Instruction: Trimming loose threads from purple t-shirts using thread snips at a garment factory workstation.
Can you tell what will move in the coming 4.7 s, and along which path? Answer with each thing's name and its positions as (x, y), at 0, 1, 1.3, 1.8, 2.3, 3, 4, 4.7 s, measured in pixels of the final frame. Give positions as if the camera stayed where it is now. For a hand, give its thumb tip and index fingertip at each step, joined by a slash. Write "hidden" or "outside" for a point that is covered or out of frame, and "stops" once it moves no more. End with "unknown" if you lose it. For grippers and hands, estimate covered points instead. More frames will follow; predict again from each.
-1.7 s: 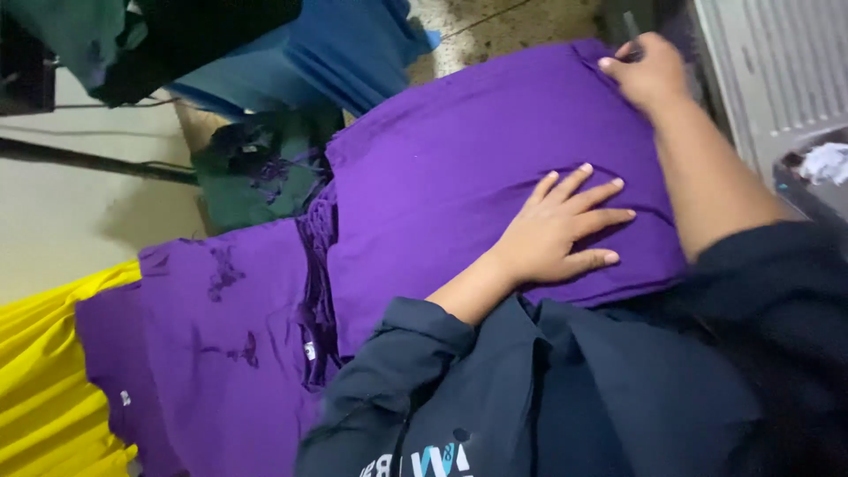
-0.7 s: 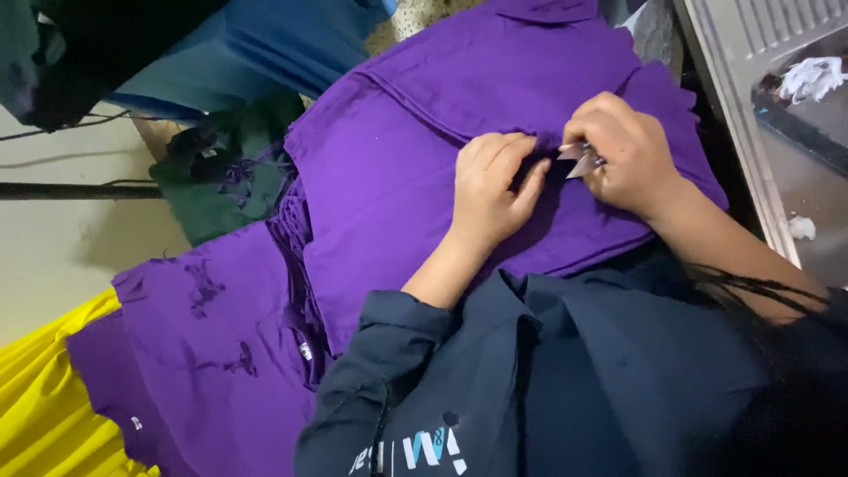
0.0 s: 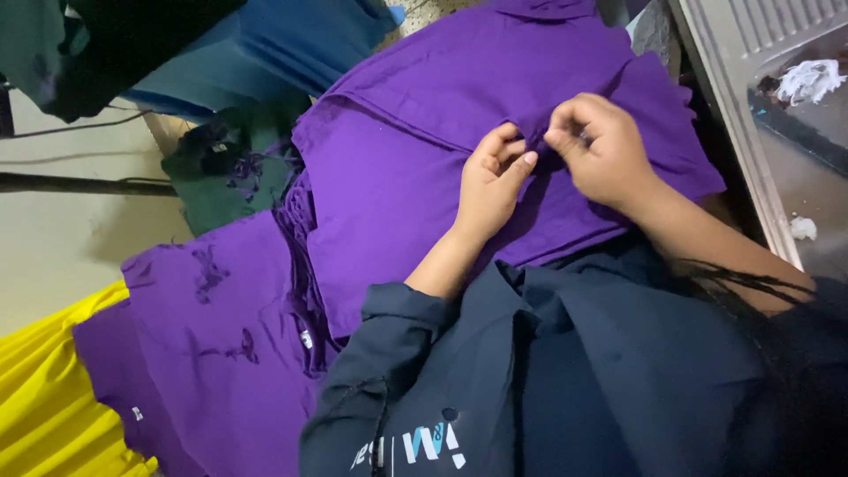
thread snips: (583, 136) (565, 141) (562, 142) (568, 153) (558, 150) (599, 146) (560, 140) (575, 138)
purple t-shirt: (484, 109) (479, 117) (484, 117) (480, 114) (481, 115) (475, 114) (472, 115) (468, 119)
left hand: (528, 157)/(517, 128) (547, 161)/(542, 134) (543, 157)/(547, 146) (512, 146)/(502, 146) (513, 147)/(511, 144) (524, 141)/(505, 140) (531, 150)/(531, 122) (528, 153)/(521, 147)
right hand: (545, 129)/(553, 131) (544, 144)/(552, 152) (545, 142)/(556, 144) (557, 174)/(571, 147) (551, 169)/(572, 147) (565, 154)/(568, 134) (551, 137)/(553, 135) (548, 149)/(570, 130)

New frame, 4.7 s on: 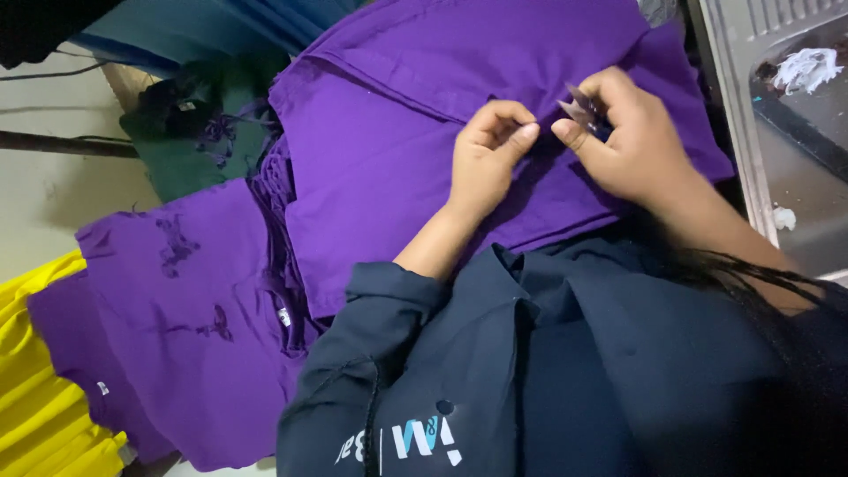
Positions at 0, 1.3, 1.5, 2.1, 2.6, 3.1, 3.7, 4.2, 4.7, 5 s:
thread snips: (587, 115) (569, 134) (573, 127) (568, 130) (593, 109) (580, 117) (581, 102) (582, 94) (568, 103) (566, 102)
left hand: (535, 129)/(527, 122) (531, 139)/(520, 132) (531, 140)/(520, 133) (529, 135)/(518, 131) (511, 119)/(500, 122) (515, 112)/(507, 116) (508, 108)/(495, 114) (544, 128)/(534, 106) (522, 118)/(514, 124) (502, 106)/(496, 115)
right hand: (557, 126)/(581, 105) (559, 154)/(579, 127) (570, 143)/(582, 124) (561, 150)/(577, 125) (572, 129)/(593, 100) (560, 127)/(558, 123) (557, 123)/(562, 117) (544, 117)/(551, 97) (532, 140)/(542, 110) (535, 139)/(541, 109)

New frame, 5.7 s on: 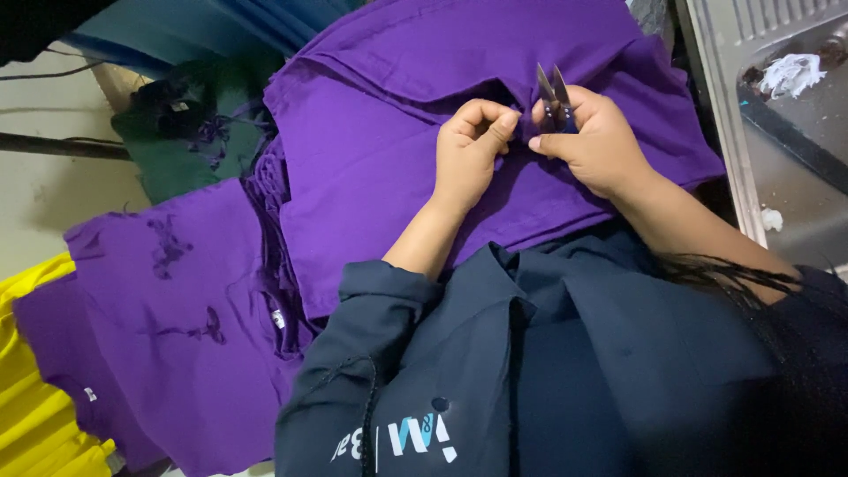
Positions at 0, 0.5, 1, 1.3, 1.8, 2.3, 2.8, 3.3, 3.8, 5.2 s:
thread snips: (556, 107) (556, 104) (566, 99) (571, 98) (573, 97) (576, 93) (570, 99) (567, 97) (576, 96) (553, 132)
left hand: (513, 115)/(512, 125) (502, 108)/(504, 114) (474, 104)/(466, 103) (529, 127)/(520, 102) (504, 113)/(502, 128) (510, 126)/(500, 121) (510, 119)/(505, 129) (495, 110)/(488, 113) (521, 130)/(521, 122) (531, 140)/(536, 139)
right hand: (530, 143)/(536, 122) (529, 143)/(541, 121) (532, 134)/(544, 112) (527, 131)/(549, 110) (528, 136)/(545, 118) (534, 129)/(550, 112) (526, 139)/(545, 117) (529, 138)/(543, 116) (541, 137)/(549, 112) (556, 155)/(576, 130)

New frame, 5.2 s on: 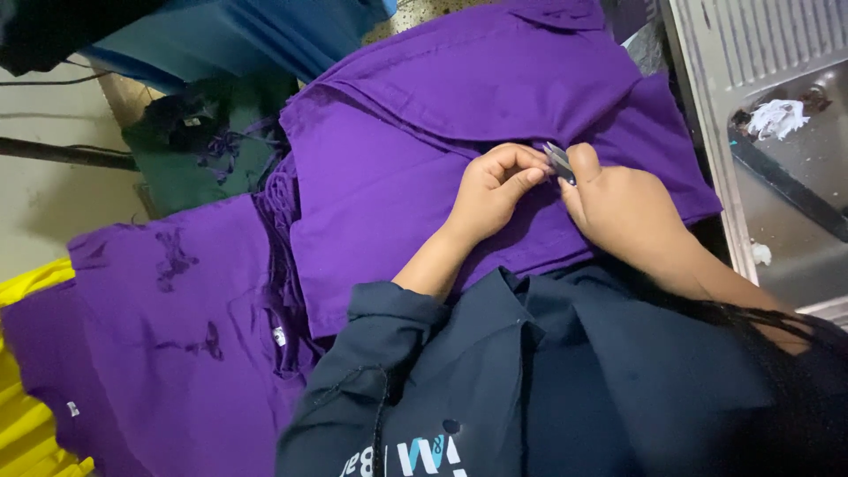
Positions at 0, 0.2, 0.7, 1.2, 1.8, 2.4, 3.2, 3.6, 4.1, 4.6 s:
thread snips: (562, 164) (574, 158) (593, 161) (579, 164) (595, 151) (590, 175) (581, 184) (626, 152) (629, 146) (618, 152)
left hand: (541, 171)/(545, 170) (531, 162)/(539, 167) (530, 159)/(529, 170) (531, 162)/(527, 173) (509, 138)/(504, 150) (565, 170)/(562, 148) (552, 168)/(532, 175) (536, 150)/(523, 151) (539, 155)/(523, 155) (542, 160)/(532, 153)
right hand: (564, 186)/(583, 163) (575, 178)/(591, 156) (571, 174)/(585, 147) (581, 185)/(609, 169) (574, 171)/(591, 157) (566, 163)/(573, 165) (573, 163)/(562, 160) (579, 149)/(593, 143) (587, 136)/(600, 145) (565, 160)/(591, 117)

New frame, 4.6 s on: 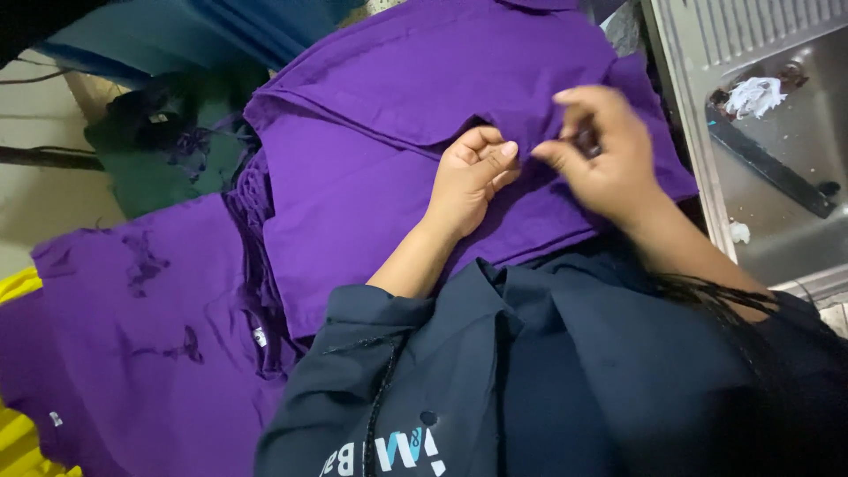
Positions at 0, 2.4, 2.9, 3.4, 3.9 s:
thread snips: (587, 139) (480, 166) (394, 215) (561, 144) (401, 224)
purple t-shirt: (448, 106) (402, 169) (395, 163) (441, 143) (447, 144)
left hand: (512, 148)/(502, 141) (284, 234)/(278, 259) (237, 241)/(244, 234) (298, 262)/(275, 245) (341, 222)/(347, 241)
right hand: (534, 148)/(558, 103) (464, 191)/(451, 147) (375, 239)/(383, 231) (533, 167)/(532, 141) (402, 239)/(399, 218)

